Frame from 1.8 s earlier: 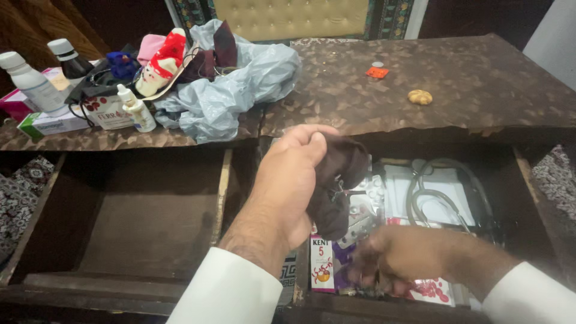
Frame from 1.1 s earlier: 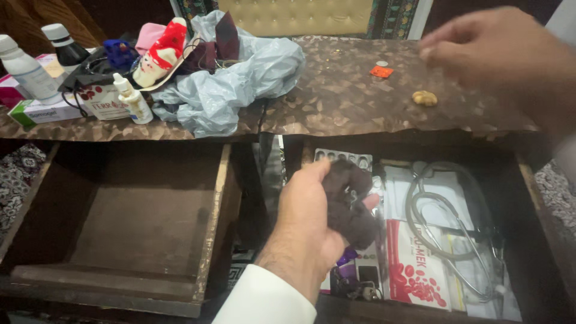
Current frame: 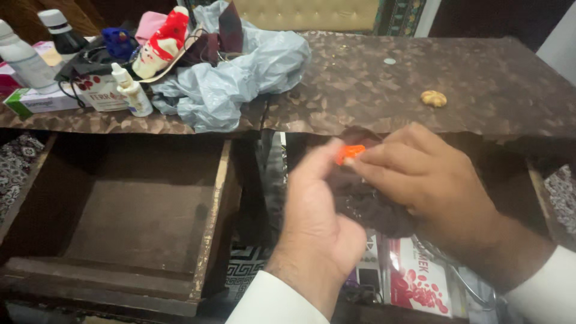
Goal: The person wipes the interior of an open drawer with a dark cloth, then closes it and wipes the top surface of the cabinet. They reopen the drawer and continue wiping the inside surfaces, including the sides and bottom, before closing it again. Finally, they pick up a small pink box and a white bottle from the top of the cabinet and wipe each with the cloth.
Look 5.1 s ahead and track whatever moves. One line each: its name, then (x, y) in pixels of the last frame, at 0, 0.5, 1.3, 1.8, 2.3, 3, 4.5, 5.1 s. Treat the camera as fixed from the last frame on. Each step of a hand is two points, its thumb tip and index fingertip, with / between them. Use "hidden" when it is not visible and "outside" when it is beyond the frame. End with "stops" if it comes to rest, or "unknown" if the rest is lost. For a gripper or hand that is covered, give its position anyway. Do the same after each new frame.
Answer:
dark brown cloth: (364, 196) (372, 215) (306, 199) (302, 217) (337, 208) (366, 193) (327, 209) (315, 232)
small orange blister pack: (351, 154) (348, 167) (388, 200) (345, 203) hidden hidden (350, 212) (350, 212)
small silver coin: (390, 61) (390, 61) (390, 61) (390, 61) (390, 61) hidden hidden (407, 278)
left hand: (333, 144)/(357, 145) (299, 142)/(336, 149) (237, 178)/(271, 171) (239, 193)/(267, 189) (276, 175)/(306, 176) (342, 181)/(339, 162) (287, 156)/(309, 163) (298, 190)/(285, 187)
right hand: (375, 206)/(355, 162) (370, 211)/(361, 185) (400, 234)/(400, 221) (358, 230)/(355, 218) (425, 135)/(429, 118) (386, 79)/(384, 74) (417, 232)/(413, 227) (402, 271)/(390, 261)

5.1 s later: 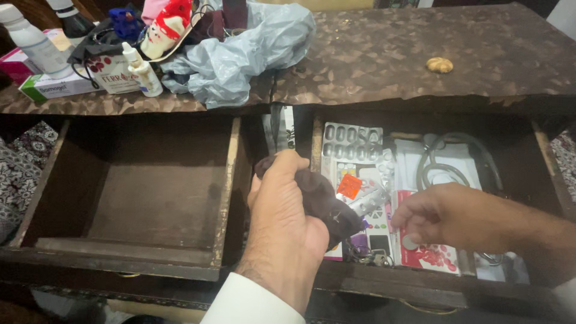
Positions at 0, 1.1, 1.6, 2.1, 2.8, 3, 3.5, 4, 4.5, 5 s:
dark brown cloth: (320, 200) (418, 193) hidden hidden hidden outside (499, 206) (414, 203) (446, 213) (480, 224)
wooden drawer with gold handle: (428, 207) (428, 207) (444, 209) (450, 206) (447, 175) (438, 179) (438, 179) (432, 187) (435, 188) (438, 189)
left hand: (301, 159)/(288, 157) (419, 186)/(412, 183) (410, 318)/(401, 284) (437, 289)/(407, 266) (410, 208)/(388, 190) (392, 219)/(332, 176) (343, 225)/(312, 181) (338, 230)/(314, 201) (338, 229)/(311, 207) (344, 231)/(315, 209)
right hand: (406, 237)/(394, 229) (433, 201)/(418, 175) (495, 320)/(512, 262) (560, 307)/(548, 273) (507, 215)/(515, 193) outside (332, 242)/(310, 200) (445, 252)/(424, 208) (338, 239)/(341, 208) (451, 227)/(468, 214)

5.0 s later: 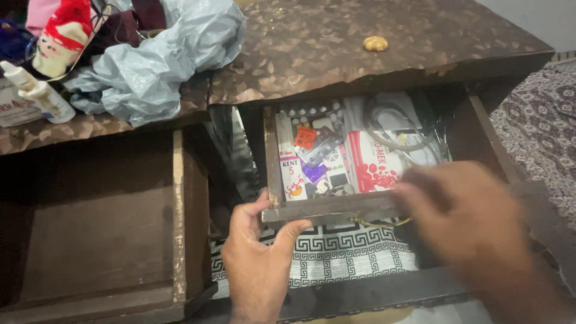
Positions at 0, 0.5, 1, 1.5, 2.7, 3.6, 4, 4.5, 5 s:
dark brown cloth: (423, 187) (488, 177) (440, 186) (417, 193) (467, 200) (526, 203) (498, 190) outside (518, 117)
wooden drawer with gold handle: (383, 162) (381, 153) (394, 153) (392, 155) (416, 172) (433, 168) (429, 171) (434, 172) (396, 135)
left hand: (304, 221)/(273, 206) (357, 215)/(345, 191) (388, 217)/(374, 200) (384, 213)/(376, 208) (403, 224)/(380, 203) (439, 218)/(423, 203) (462, 215)/(439, 202) (434, 190)/(437, 174) (402, 140)/(373, 124)
right hand: (400, 196)/(412, 180) (469, 179)/(483, 163) (421, 194)/(434, 179) (399, 202)/(418, 182) (453, 210)/(456, 191) (536, 204)/(528, 176) (495, 233)/(501, 201) (543, 187)/outside (504, 141)/(541, 110)

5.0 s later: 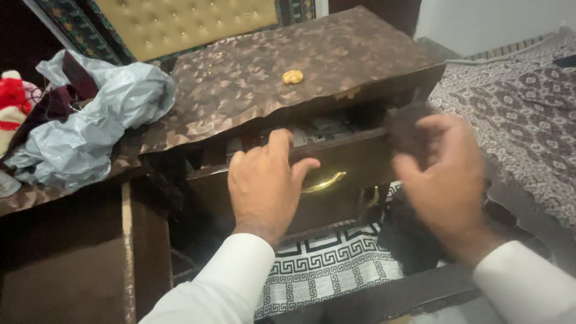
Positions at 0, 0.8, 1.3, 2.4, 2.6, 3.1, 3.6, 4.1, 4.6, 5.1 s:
dark brown cloth: (409, 133) (377, 165) (396, 151) (383, 158) (336, 152) (246, 196) (264, 181) (224, 211) (357, 182) (341, 172)
wooden drawer with gold handle: (301, 162) (290, 162) (292, 162) (288, 164) (288, 164) (307, 159) (301, 158) (298, 160) (298, 160) (305, 161)
left hand: (316, 164)/(288, 153) (294, 161)/(292, 144) (290, 160)/(287, 144) (268, 164)/(249, 144) (233, 184)/(171, 179) (227, 184)/(207, 177) (195, 184)/(208, 183) (173, 186)/(201, 181) (221, 196)/(239, 206) (263, 178)/(280, 187)
right hand: (404, 156)/(425, 126) (363, 163)/(379, 147) (375, 155)/(411, 134) (369, 162)/(388, 144) (327, 171)/(343, 136) (261, 209)/(244, 184) (263, 191)/(260, 168) (242, 232)/(217, 215) (360, 195)/(355, 175) (336, 183)/(336, 162)

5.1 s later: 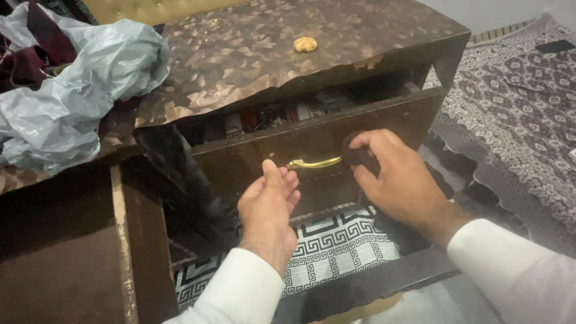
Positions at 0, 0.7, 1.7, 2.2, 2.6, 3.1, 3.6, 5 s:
dark brown cloth: (360, 155) (349, 129) (425, 91) (432, 89) (379, 62) (319, 68) outside (161, 265)
wooden drawer with gold handle: (320, 144) (319, 122) (329, 115) stops
golden flower-shaped cookie: (305, 44) (305, 44) (305, 44) (305, 44) (294, 58) (275, 81) outside hidden
left hand: (269, 163)/(287, 173) (268, 136)/(284, 146) (142, 111)/(178, 124) (162, 92)/(178, 110) (221, 91)/(250, 115) (223, 130)/(254, 134) outside (131, 258)/(161, 228)
right hand: (354, 167)/(355, 144) (348, 141)/(348, 118) (440, 22)/(431, 48) (432, 29)/(436, 38) (311, 49)/(331, 27) (279, 95)/(298, 72) outside (182, 239)/(135, 229)

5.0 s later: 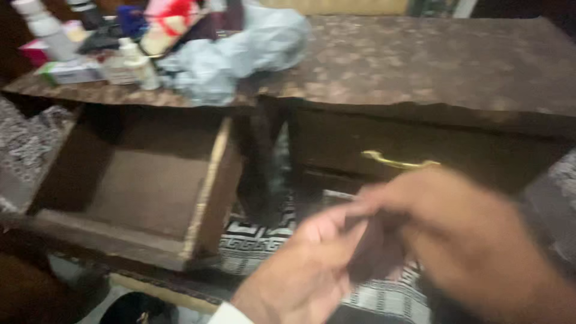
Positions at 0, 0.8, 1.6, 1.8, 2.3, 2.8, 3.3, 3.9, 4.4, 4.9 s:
dark brown cloth: (376, 245) (480, 45) (466, 11) (471, 21) (533, 75) outside (564, 98) (564, 103) (522, 36) (557, 57)
left hand: (364, 226)/(391, 211) (474, 107)/(443, 110) outside (513, 137)/(574, 149) (535, 124)/outside (531, 125)/outside (546, 97)/outside (546, 115)/outside (502, 119)/(572, 134) (487, 121)/(543, 124)
right hand: (396, 230)/(362, 197) (496, 49)/(473, 18) (485, 15)/(460, 5) (496, 26)/(464, 18) (567, 85)/(511, 72) outside outside/(551, 85) outside/(559, 93) (539, 48)/(502, 29) (571, 61)/(532, 39)

